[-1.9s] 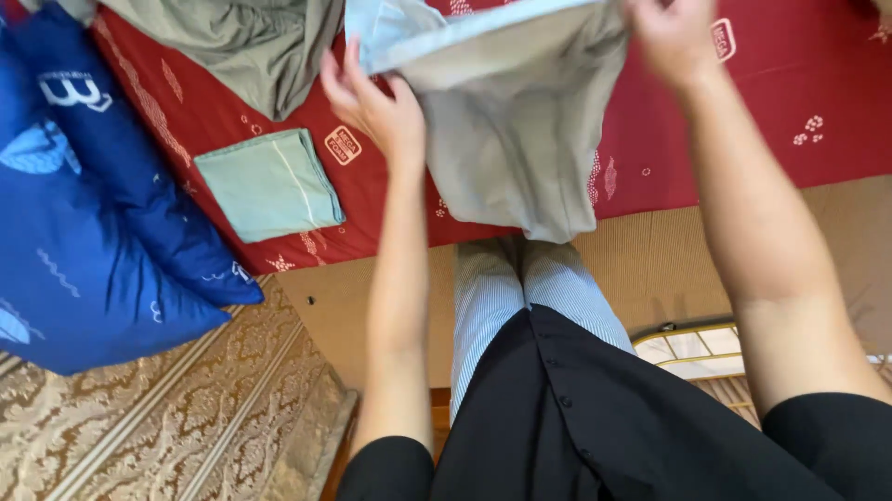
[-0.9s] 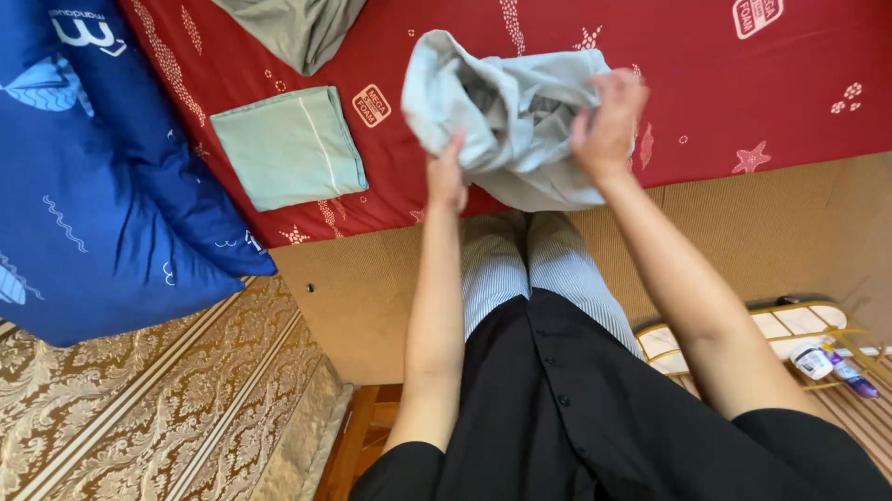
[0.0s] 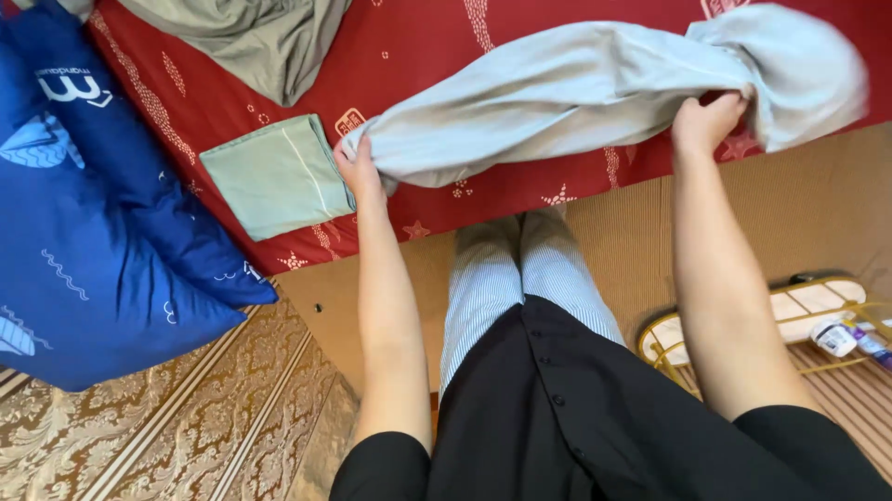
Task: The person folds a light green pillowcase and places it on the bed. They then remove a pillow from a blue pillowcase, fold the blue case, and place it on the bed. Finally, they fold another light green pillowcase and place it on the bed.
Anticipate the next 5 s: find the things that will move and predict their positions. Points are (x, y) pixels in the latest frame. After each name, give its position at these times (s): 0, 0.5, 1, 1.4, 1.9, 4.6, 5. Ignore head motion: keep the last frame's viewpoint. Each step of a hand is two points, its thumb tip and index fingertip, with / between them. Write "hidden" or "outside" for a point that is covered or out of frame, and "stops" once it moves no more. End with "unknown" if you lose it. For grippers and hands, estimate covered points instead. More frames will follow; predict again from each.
pale grey-green pillowcase: (599, 90) (522, 96) (541, 98) (493, 125) outside (517, 59) (527, 6)
left hand: (368, 138)/(347, 136) (574, 96)/(624, 62) (485, 126)/(502, 111) (478, 154)/(479, 156) (441, 50)/(435, 21) (361, 113)/(357, 94) (445, 121)/(449, 107)
right hand: (689, 89)/(722, 65) (628, 135)/(615, 107) (696, 92)/(688, 94) (603, 129)/(598, 108) unknown

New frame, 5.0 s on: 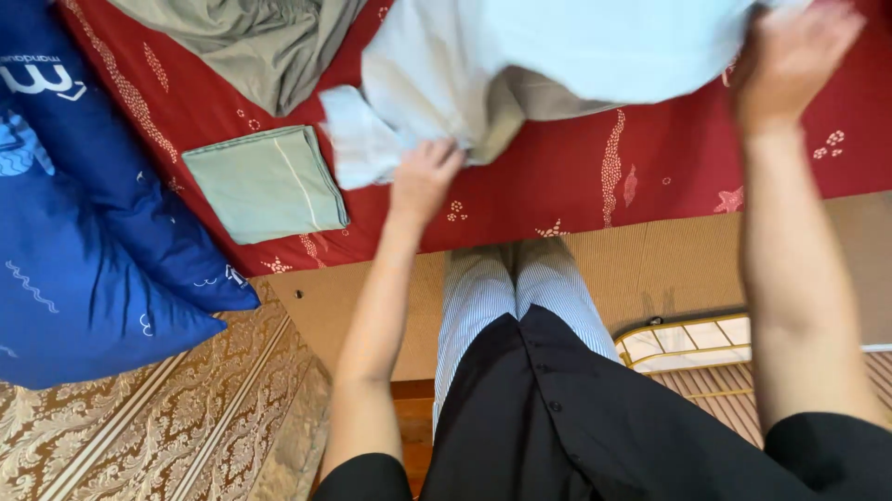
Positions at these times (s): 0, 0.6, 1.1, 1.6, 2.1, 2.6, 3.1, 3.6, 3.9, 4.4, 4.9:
pale grey-green pillowcase: (544, 56) (524, 133) (535, 126) (572, 143) (589, 158) (502, 188) (521, 163) (523, 157) (524, 143) (554, 170) (521, 107)
left hand: (444, 165)/(450, 151) (382, 156)/(366, 142) (386, 162)/(368, 136) (431, 178)/(439, 139) (490, 206)/(508, 175) (369, 153)/(378, 155) (488, 185)/(487, 146) (397, 181)/(401, 161) (402, 199)/(410, 178) (380, 228)/(371, 221) (433, 154)/(416, 111)
right hand: (755, 63)/(752, 51) (554, 120)/(550, 97) (589, 116)/(598, 74) (465, 191)/(485, 165) (507, 213)/(534, 179) (532, 219)/(553, 205) (515, 175)/(522, 147) (588, 49)/(605, 37) (622, 61)/(627, 57) (714, 162)/(722, 158) (645, 114)/(674, 96)

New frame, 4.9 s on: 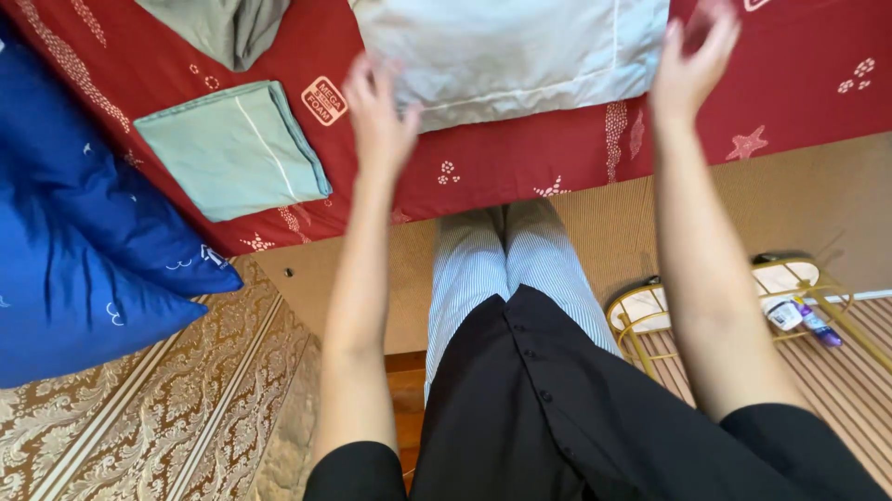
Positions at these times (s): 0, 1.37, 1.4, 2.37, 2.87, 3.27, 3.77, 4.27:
pale grey-green pillowcase: (516, 53) (496, 36) (500, 32) (711, 140) (473, 160) (468, 115) (476, 123) (414, 168)
left hand: (421, 112)/(398, 62) (393, 82)/(360, 74) (393, 73)/(356, 65) (461, 138)/(485, 98) (420, 247)/(433, 228) (395, 104)/(357, 92) (419, 135)/(412, 130) (369, 166)/(361, 161)
right hand: (653, 54)/(686, 31) (507, 4)/outside (485, 27)/outside unknown

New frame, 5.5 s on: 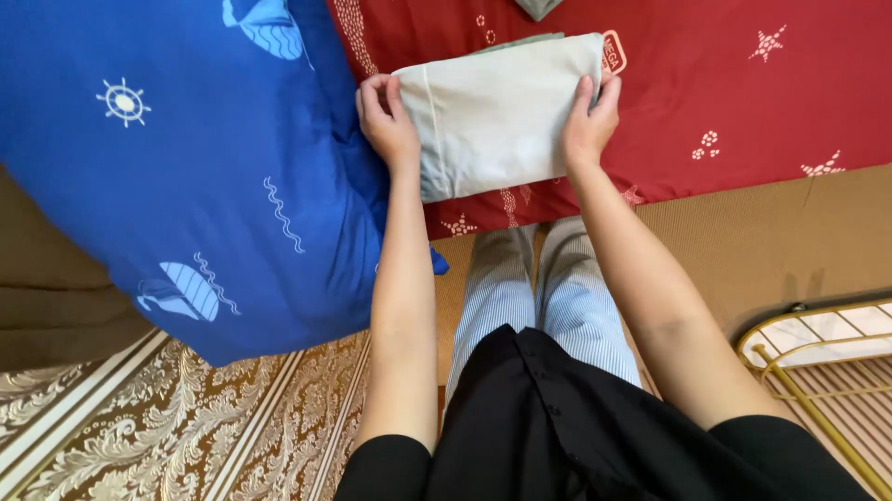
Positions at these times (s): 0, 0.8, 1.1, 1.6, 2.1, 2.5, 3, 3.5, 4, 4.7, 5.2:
pale grey-green pillowcase: (498, 117) (499, 103) (423, 52) stops
left hand: (391, 76)/(389, 80) (546, 173)/(540, 134) (748, 246)/(755, 230) outside outside unknown
right hand: (586, 73)/(590, 76) (582, 165)/(592, 126) (794, 255)/(796, 233) outside outside unknown

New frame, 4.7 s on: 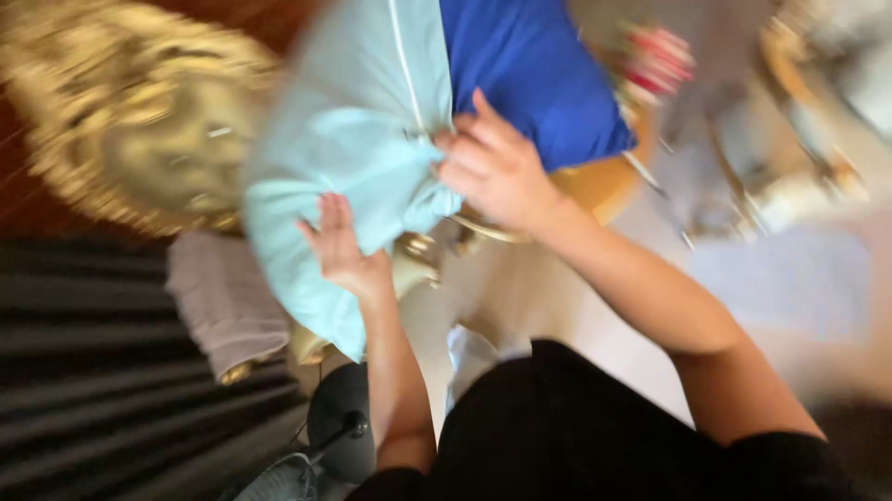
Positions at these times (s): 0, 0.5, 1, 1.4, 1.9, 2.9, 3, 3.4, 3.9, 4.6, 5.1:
mint green pillowcase: (355, 153) outside outside outside outside outside outside outside outside outside outside
blue sailboat-print pillow: (530, 77) outside outside outside outside outside outside outside outside outside outside
left hand: (366, 214)/(347, 194) outside outside outside outside outside outside outside outside outside outside
right hand: (450, 176)/(445, 169) outside outside outside outside outside outside outside outside outside outside

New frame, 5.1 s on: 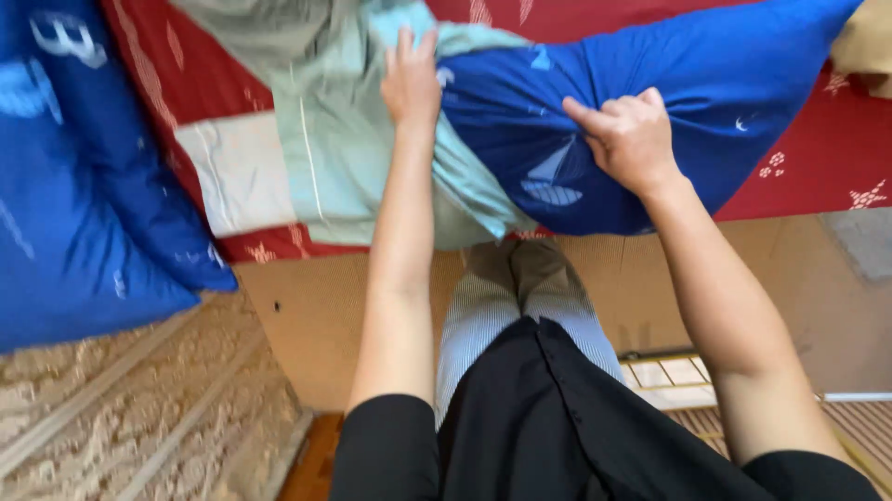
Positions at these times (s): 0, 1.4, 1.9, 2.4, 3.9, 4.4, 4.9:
mint green pillowcase: (365, 146) (421, 138) (444, 135) stops
blue sailboat-print pillow: (641, 118) (700, 103) (717, 83) (681, 91) outside outside outside
left hand: (428, 57)/(435, 29) (449, 44)/(445, 50) (550, 132)/(548, 103) (438, 182)/(420, 165) outside outside outside
right hand: (583, 132)/(567, 106) (549, 104)/(555, 79) (626, 115)/(655, 48) (585, 127)/(626, 55) outside outside (95, 242)/(74, 216)

